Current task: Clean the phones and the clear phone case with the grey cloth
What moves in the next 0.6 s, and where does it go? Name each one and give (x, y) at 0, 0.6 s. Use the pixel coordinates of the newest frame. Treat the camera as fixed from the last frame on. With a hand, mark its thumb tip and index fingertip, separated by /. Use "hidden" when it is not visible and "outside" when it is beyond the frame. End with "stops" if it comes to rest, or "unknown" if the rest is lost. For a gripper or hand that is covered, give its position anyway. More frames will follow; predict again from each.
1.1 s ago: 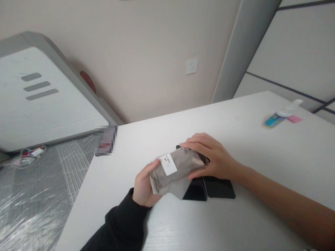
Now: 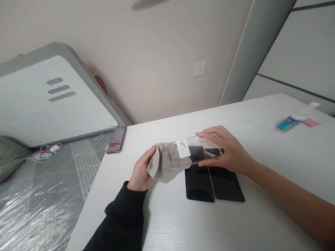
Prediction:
left hand: (157, 146)/(161, 149) (175, 157)/(173, 154)

